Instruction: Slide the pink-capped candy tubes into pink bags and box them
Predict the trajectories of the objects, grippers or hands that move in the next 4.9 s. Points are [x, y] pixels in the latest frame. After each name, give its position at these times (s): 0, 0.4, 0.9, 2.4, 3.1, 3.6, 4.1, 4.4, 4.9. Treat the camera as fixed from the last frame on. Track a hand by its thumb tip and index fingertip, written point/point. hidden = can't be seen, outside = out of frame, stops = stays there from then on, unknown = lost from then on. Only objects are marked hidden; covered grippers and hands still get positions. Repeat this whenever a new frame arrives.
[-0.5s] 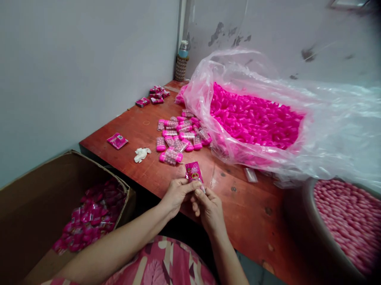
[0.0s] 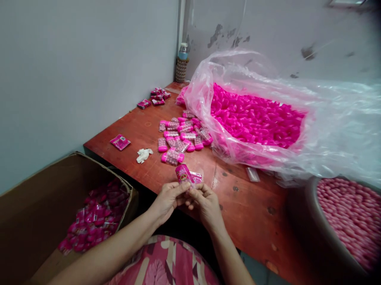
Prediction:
pink-capped candy tube in pink bag: [186, 179] [117, 185] hidden hidden hidden hidden hidden hidden hidden
pink printed bag: hidden hidden [195, 183] [170, 168] [192, 169] [191, 169] [195, 168] [196, 168] [192, 172]
left hand: [190, 183]/[192, 193] [121, 191]/[143, 182] [195, 184]/[198, 177] [168, 164]/[169, 166] [187, 163]/[188, 167] [199, 174]/[200, 177] [201, 174]/[200, 180] [203, 177]/[201, 179] [199, 176]/[199, 181]
right hand: [190, 189]/[192, 191] [187, 186]/[189, 189] [210, 188]/[208, 194] [192, 151]/[193, 153] [199, 187]/[197, 186] [198, 188]/[198, 186] [199, 186]/[198, 186] [200, 186]/[200, 184] [200, 187]/[201, 180]

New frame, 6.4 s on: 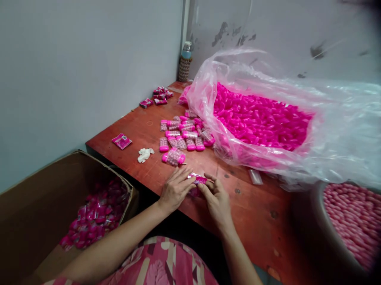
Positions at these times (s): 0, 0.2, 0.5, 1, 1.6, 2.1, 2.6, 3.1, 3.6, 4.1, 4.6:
pink printed bag: [196, 185] [196, 183] [178, 181] [157, 179] [160, 165] [175, 167] [181, 163] [187, 168] [179, 173] hidden hidden
pink-capped candy tube: hidden hidden hidden hidden [179, 174] [181, 179] [186, 180] [189, 179] [181, 177] hidden hidden
left hand: [194, 186]/[199, 178] [195, 184]/[196, 176] [179, 178]/[181, 184] [158, 175]/[158, 179] [157, 163]/[158, 163] [170, 160]/[172, 165] [184, 168]/[185, 173] [192, 175]/[191, 184] [184, 180]/[186, 187] [197, 198]/[196, 179] [202, 190]/[208, 182]
right hand: [203, 183]/[206, 175] [201, 179]/[206, 170] [198, 181]/[204, 174] [180, 156]/[165, 154] [181, 178]/[178, 182] [182, 183]/[180, 187] [186, 186]/[184, 185] [191, 181]/[188, 188] [185, 183]/[188, 182] [220, 184]/[217, 189] [208, 184]/[210, 179]

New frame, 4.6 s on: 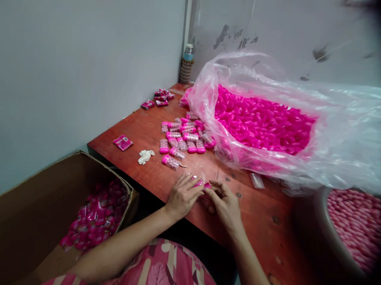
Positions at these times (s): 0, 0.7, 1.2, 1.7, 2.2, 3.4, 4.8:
pink printed bag: [202, 187] [159, 179] [166, 177] [180, 174] [188, 174] stops
pink-capped candy tube: [171, 162] [166, 160] [185, 189] [187, 192] [192, 191] [185, 187] [188, 185]
left hand: [202, 193]/[208, 185] [159, 179]/[161, 183] [165, 171]/[166, 173] [181, 173]/[183, 178] [190, 180]/[189, 188] [187, 176]/[188, 182] [187, 175]/[189, 181]
right hand: [208, 188]/[210, 182] [169, 163]/[168, 160] [183, 189]/[180, 193] [186, 192]/[182, 196] [188, 191]/[186, 196] [200, 186]/[201, 178] [189, 195]/[191, 193]

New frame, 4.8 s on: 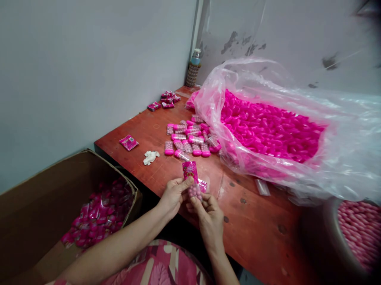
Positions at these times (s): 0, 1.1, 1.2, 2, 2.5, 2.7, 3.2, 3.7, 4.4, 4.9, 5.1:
pink printed bag: [191, 177] [148, 178] [131, 178] hidden hidden hidden hidden hidden hidden hidden hidden
pink-capped candy tube: [193, 188] [149, 179] [132, 178] hidden hidden hidden hidden hidden hidden hidden hidden
pink printed bag: hidden [197, 189] [197, 189] [200, 190] [190, 187] [183, 185] [171, 172] [182, 176] [184, 178] [198, 193] [195, 194]
pink-capped candy tube: hidden hidden hidden hidden hidden hidden [211, 162] [195, 195] [195, 198] [200, 209] [197, 207]
left hand: [194, 178]/[195, 184] [154, 185]/[160, 186] [132, 185]/[146, 183] [198, 192]/[203, 186] [192, 183]/[193, 187] [186, 182]/[185, 187] [171, 168]/[171, 170] [180, 171]/[180, 173] [191, 187]/[190, 193] [201, 209]/[202, 215] [200, 204]/[200, 210]
right hand: [195, 199]/[197, 197] [194, 195]/[199, 192] [202, 192]/[205, 192] [207, 190]/[208, 184] [208, 163]/[205, 160] [212, 150]/[203, 146] [209, 165]/[208, 164] [195, 196]/[191, 198] [192, 201]/[191, 202] [199, 210]/[197, 211] [199, 218]/[196, 209]

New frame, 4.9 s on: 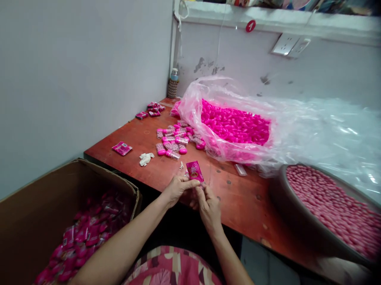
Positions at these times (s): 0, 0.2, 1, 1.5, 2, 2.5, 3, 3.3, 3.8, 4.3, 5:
pink printed bag: [195, 173] [193, 173] [120, 187] hidden hidden hidden hidden hidden hidden hidden hidden
pink-capped candy tube: [198, 188] [196, 184] [119, 190] hidden hidden hidden hidden hidden hidden hidden hidden
pink printed bag: hidden hidden [193, 179] [193, 179] [194, 176] [186, 172] [174, 172] [171, 169] [169, 163] [178, 165] [183, 168]
pink-capped candy tube: hidden hidden hidden hidden hidden hidden hidden [194, 156] [193, 157] [192, 174] [195, 174]
left hand: [199, 182]/[200, 190] [198, 179]/[198, 187] [156, 178]/[164, 182] [194, 179]/[198, 177] [195, 176]/[195, 166] [187, 167]/[188, 173] [175, 166]/[174, 171] [169, 164]/[170, 165] [167, 161]/[167, 161] [176, 160]/[176, 161] [182, 161]/[181, 162]
right hand: [197, 187]/[196, 191] [199, 191]/[195, 188] [212, 177]/[207, 181] [209, 178]/[207, 183] [203, 171]/[205, 167] [191, 162]/[191, 161] [192, 148]/[185, 145] [202, 148]/[201, 141] [191, 157]/[194, 158] [190, 176]/[192, 175] [194, 175]/[195, 174]

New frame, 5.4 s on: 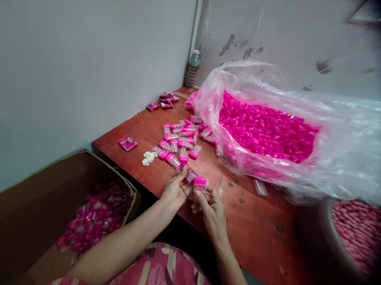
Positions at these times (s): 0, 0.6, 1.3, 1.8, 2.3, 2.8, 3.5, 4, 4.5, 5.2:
pink printed bag: [189, 174] [189, 175] [195, 174] [198, 175] [194, 176] [121, 182] hidden hidden hidden hidden
pink-capped candy tube: [200, 189] [199, 191] [199, 191] [202, 189] [197, 186] [121, 184] hidden hidden hidden hidden
pink printed bag: hidden hidden hidden hidden hidden [195, 189] [198, 191] [187, 190] [172, 177] [177, 171]
pink-capped candy tube: [195, 152] [195, 152] [195, 152] [195, 152] [195, 152] [195, 152] [195, 152] [195, 152] [194, 154] [190, 187]
left hand: [185, 170]/[186, 171] [187, 171]/[188, 172] [198, 176]/[198, 178] [205, 183]/[204, 187] [200, 181]/[201, 186] [140, 185]/[152, 179] [195, 193]/[200, 186] [190, 186]/[192, 189] [172, 172]/[172, 176] [175, 168]/[174, 169]
right hand: [199, 191]/[200, 188] [198, 192]/[199, 189] [198, 193]/[198, 193] [200, 194]/[200, 194] [200, 198]/[202, 189] [208, 187]/[207, 189] [204, 190]/[208, 183] [197, 177]/[196, 172] [198, 152]/[195, 151] [191, 192]/[195, 194]

